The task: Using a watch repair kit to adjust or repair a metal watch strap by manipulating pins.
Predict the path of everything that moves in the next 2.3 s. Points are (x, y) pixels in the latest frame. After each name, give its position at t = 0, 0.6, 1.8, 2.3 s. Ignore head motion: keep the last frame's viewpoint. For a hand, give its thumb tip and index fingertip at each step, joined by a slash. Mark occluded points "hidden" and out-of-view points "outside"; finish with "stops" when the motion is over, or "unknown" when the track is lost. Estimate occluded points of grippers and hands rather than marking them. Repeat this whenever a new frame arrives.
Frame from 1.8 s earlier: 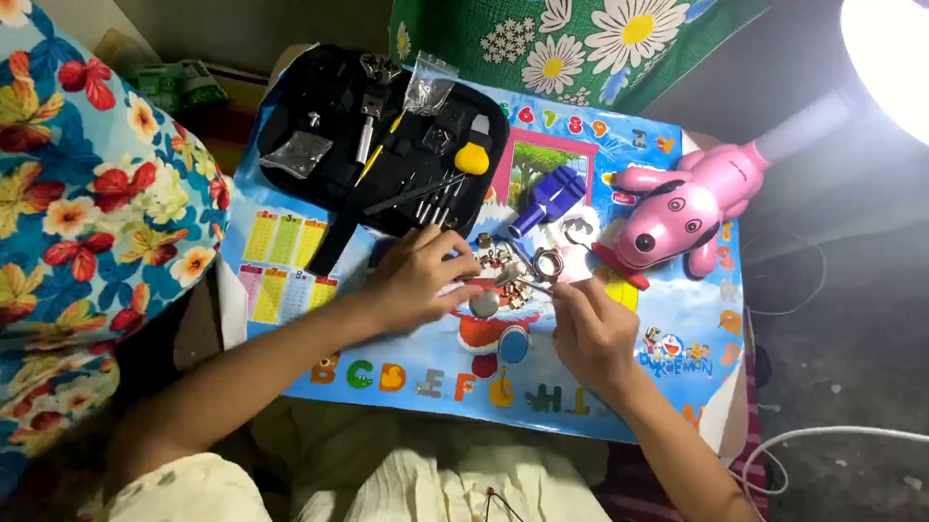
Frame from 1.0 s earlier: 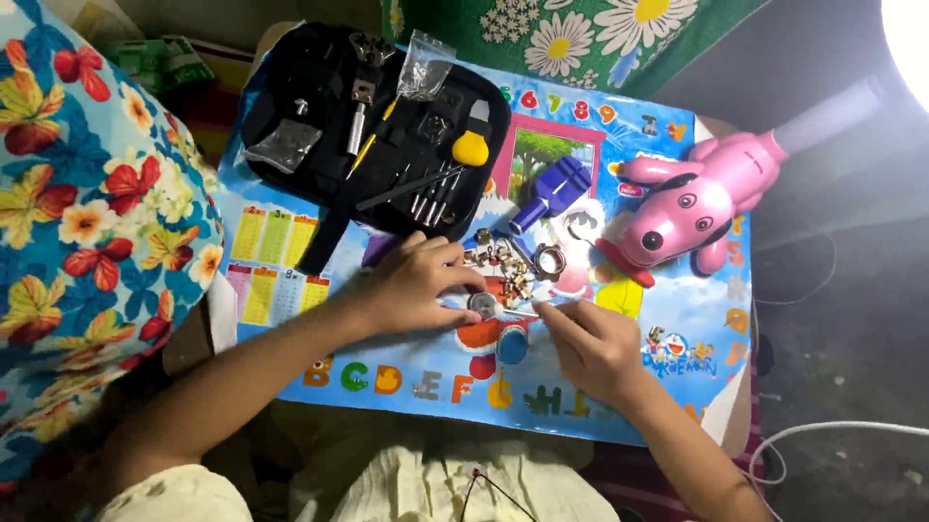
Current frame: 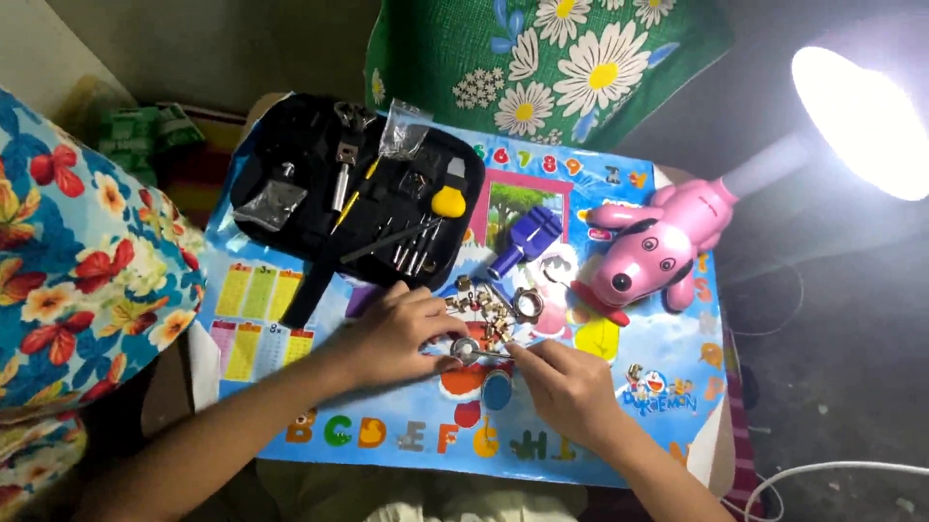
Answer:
small watchmaker's hammer: (495, 354) (498, 352) (552, 306) (547, 303)
round silver watch case back: (464, 349) (466, 350) hidden (494, 208)
left hand: (465, 367)/(461, 334) (458, 365)/(463, 334) (457, 313)/(450, 314) (490, 336)/(504, 308)
right hand: (521, 359)/(511, 349) (524, 357)/(512, 345) (572, 326)/(578, 321) (520, 359)/(507, 332)

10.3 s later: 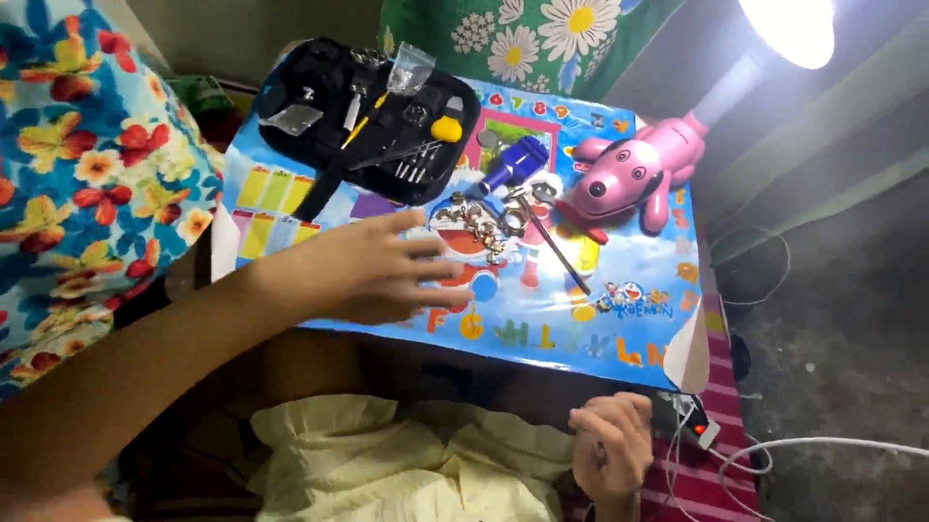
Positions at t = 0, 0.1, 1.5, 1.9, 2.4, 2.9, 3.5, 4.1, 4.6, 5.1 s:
small watchmaker's hammer: (552, 242) (552, 242) (552, 210) (545, 213) (562, 210) stops
left hand: (418, 309)/(465, 296) (459, 285)/(477, 270) (468, 222)/(461, 194) (465, 218)/(460, 203) (462, 214)/(454, 207) (460, 201)/(432, 184) (458, 201)/(429, 185) (479, 231)/(450, 217) (481, 240)/(448, 228) (472, 232)/(443, 223)
right hand: (592, 419)/(576, 418) (616, 412)/(604, 412) (568, 239)/(568, 235) (569, 232)/(568, 228) (490, 242)/(492, 224) (513, 235)/(516, 225) (488, 237)/(498, 226) (482, 245)/(483, 225) (485, 249)/(478, 234) (485, 242)/(474, 225)

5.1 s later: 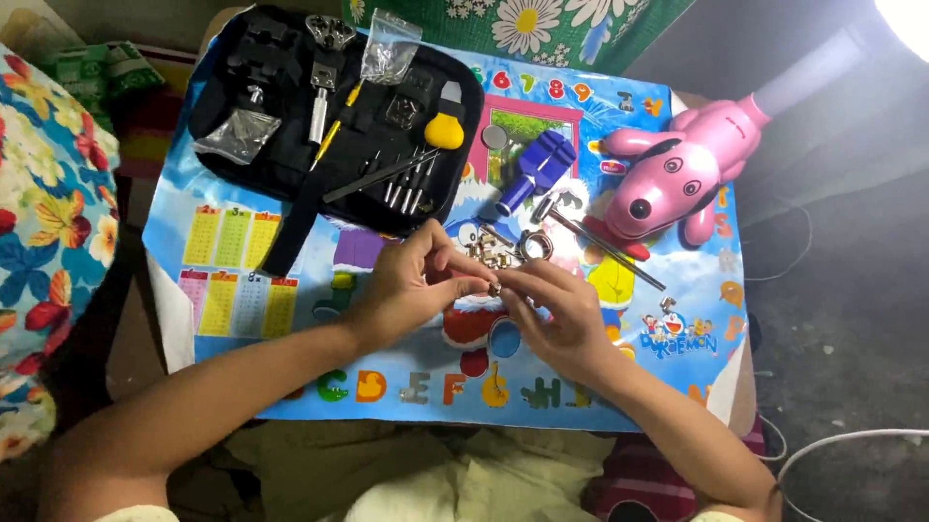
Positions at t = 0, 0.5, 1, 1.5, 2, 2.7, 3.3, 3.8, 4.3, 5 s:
left hand: (488, 282)/(450, 275) (488, 279)/(449, 271) (489, 283)/(457, 281) (489, 295)/(460, 280) (484, 303)/(461, 290) (483, 299)/(467, 310) (483, 295)/(469, 310) (485, 301)/(458, 319) (487, 300)/(455, 318) (486, 299)/(443, 310)
right hand: (503, 292)/(489, 274) (500, 293)/(490, 273) (500, 290)/(497, 276) (516, 282)/(503, 275) (516, 291)/(495, 301) (493, 310)/(491, 316) (490, 312)/(491, 309) (490, 317)/(496, 314) (487, 318)/(493, 314) (505, 303)/(494, 301)

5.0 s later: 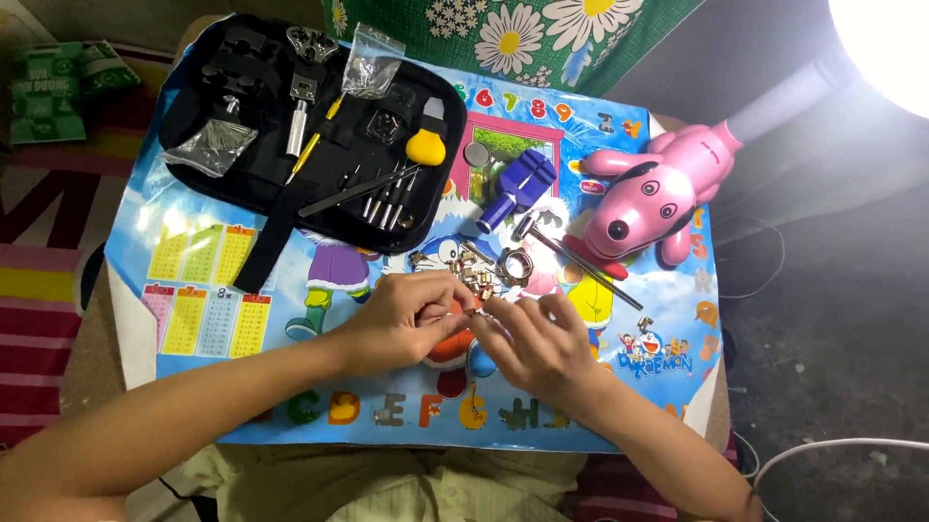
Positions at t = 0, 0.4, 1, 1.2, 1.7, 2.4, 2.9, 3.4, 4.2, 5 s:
left hand: (466, 317)/(422, 328) (463, 330)/(461, 307) (466, 323)/(439, 312) (466, 318)/(433, 320) (466, 310)/(441, 326) (473, 318)/(486, 312) (472, 325)/(484, 312) (461, 308)/(483, 297) (464, 313)/(478, 297) (460, 317)/(446, 311)

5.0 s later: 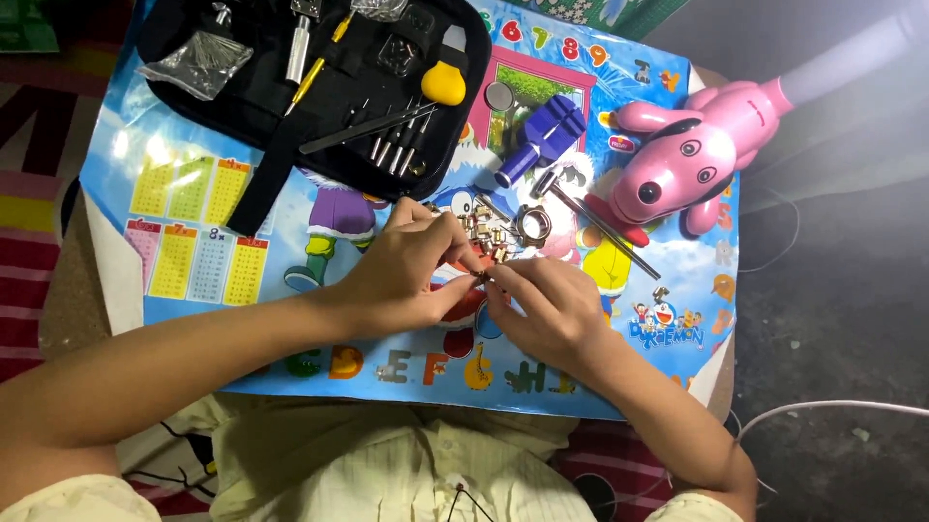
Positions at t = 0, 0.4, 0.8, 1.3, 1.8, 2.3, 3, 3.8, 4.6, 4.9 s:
left hand: (471, 275)/(459, 267) (479, 271)/(475, 274) (486, 271)/(491, 268) (465, 261)/(475, 272) (477, 260)/(480, 263) (485, 304)/(493, 282) (480, 222)/(483, 216) (477, 223)/(477, 215) (501, 272)/(501, 270) (492, 267)/(493, 269)
right hand: (492, 280)/(485, 275) (493, 284)/(491, 275) (496, 275)/(494, 262) (488, 273)/(491, 261) (510, 251)/(506, 252) (551, 224)/(546, 231) (513, 262)/(515, 264) (502, 264)/(501, 259) (513, 256)/(502, 250) (512, 268)/(496, 260)

